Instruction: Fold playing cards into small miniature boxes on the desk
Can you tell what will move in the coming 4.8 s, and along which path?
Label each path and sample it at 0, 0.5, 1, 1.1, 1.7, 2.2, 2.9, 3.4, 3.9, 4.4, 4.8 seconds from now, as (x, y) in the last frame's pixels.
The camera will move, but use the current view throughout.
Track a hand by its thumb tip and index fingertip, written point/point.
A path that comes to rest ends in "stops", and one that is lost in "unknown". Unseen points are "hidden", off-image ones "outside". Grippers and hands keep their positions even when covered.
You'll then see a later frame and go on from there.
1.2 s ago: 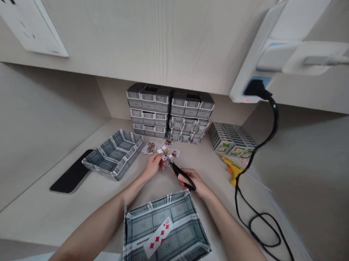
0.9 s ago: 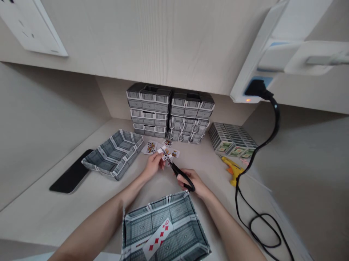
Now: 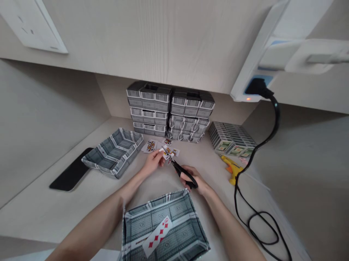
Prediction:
black scissors: (181, 170) (180, 170) (183, 165) (187, 161) (190, 156) (195, 158) (195, 158) (195, 158) (191, 157) (188, 158) (189, 162)
narrow playing card strip: (165, 153) (166, 154) (168, 155) (169, 155) (163, 153) (169, 160) (177, 159) (175, 165) (172, 162) (171, 158) (169, 155)
playing card offcut strip: hidden hidden hidden hidden (168, 160) (169, 172) stops
left hand: (165, 152)/(164, 158) (166, 153)/(164, 159) (167, 154)/(169, 160) (168, 155)/(170, 160) (167, 157)/(163, 161) (171, 163)/(171, 162) (175, 164)/(175, 160) (176, 163)/(172, 168) (174, 161)/(169, 165) (172, 158)/(168, 162) (169, 156)/(168, 161)
right hand: (180, 174)/(178, 174) (179, 174)/(178, 175) (182, 170)/(180, 172) (185, 166)/(184, 164) (197, 166)/(197, 154) (183, 166)/(179, 161) (179, 164)/(180, 161) (179, 166)/(179, 169) (197, 167)/(197, 163) (191, 163)/(193, 159) (193, 169)/(186, 165)

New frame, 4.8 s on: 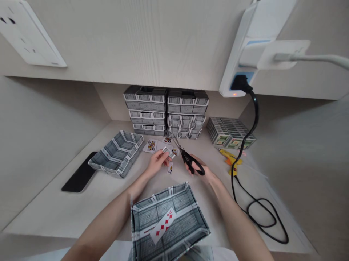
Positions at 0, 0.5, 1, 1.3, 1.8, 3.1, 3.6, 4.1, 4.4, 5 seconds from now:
black scissors: (187, 157) (184, 163) (183, 163) (182, 164) (181, 164) (182, 164) (186, 156) stops
left hand: (169, 153)/(168, 158) (166, 151)/(165, 155) (167, 152)/(166, 156) (166, 152)/(165, 156) (166, 151)/(164, 156) (166, 152)/(164, 157) (170, 154)/(167, 158) (171, 155)/(166, 156) (169, 154)/(165, 156) (169, 153)/(164, 153)
right hand: (191, 164)/(185, 161) (189, 167)/(182, 169) (188, 166)/(186, 173) (187, 166)/(182, 170) (185, 167)/(182, 171) (184, 169)/(184, 173) (188, 161)/(187, 165) stops

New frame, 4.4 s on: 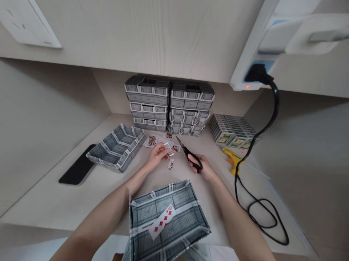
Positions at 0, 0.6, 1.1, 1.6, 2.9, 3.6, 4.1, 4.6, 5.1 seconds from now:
black scissors: (188, 153) (187, 154) (186, 156) (184, 157) (182, 161) (181, 160) stops
narrow playing card strip: (168, 149) (166, 148) (164, 146) (163, 144) stops
right hand: (189, 156)/(187, 160) (189, 158)/(187, 161) (189, 160)/(184, 161) (185, 164)/(182, 161) (186, 165)/(181, 166) (185, 164)/(180, 165) (185, 164)/(180, 165) (184, 165)/(181, 166) (185, 162)/(182, 164)

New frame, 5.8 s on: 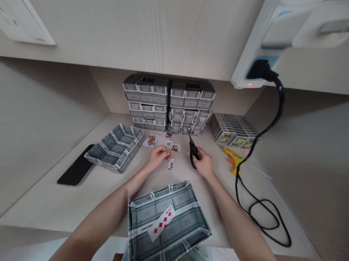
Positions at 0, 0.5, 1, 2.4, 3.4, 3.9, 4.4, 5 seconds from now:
narrow playing card strip: (168, 148) (172, 149) (175, 152) (176, 164) (177, 165) (177, 165) (174, 160) (178, 167)
left hand: (171, 151)/(166, 155) (172, 152)/(170, 148) (173, 152)/(172, 153) (175, 161)/(177, 160) (169, 153)/(171, 152) (168, 159)/(173, 155) (172, 163)/(172, 161) (169, 155)/(168, 157)
right hand: (191, 155)/(193, 148) (195, 156)/(195, 146) (196, 158)/(195, 147) (178, 162)/(175, 163) (197, 86)/(195, 90) (183, 129)/(181, 129) (176, 164)/(178, 163) (177, 153)/(176, 144)

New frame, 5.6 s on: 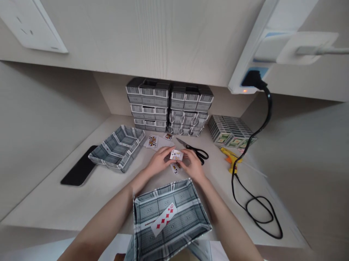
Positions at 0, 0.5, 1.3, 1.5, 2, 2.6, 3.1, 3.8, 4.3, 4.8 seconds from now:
left hand: (175, 161)/(177, 149) (176, 165)/(176, 152) (177, 161)/(174, 156) (177, 161)/(174, 157) (177, 160)/(174, 157) (177, 161)/(176, 157) (177, 160)/(175, 158) stops
right hand: (179, 161)/(179, 152) (180, 163)/(179, 151) (181, 161)/(184, 153) (180, 162)/(182, 152) (179, 162)/(179, 155) (179, 159)/(180, 158) (179, 159)/(179, 159) (178, 159)/(179, 160) (178, 159)/(178, 161) (176, 162)/(176, 162)

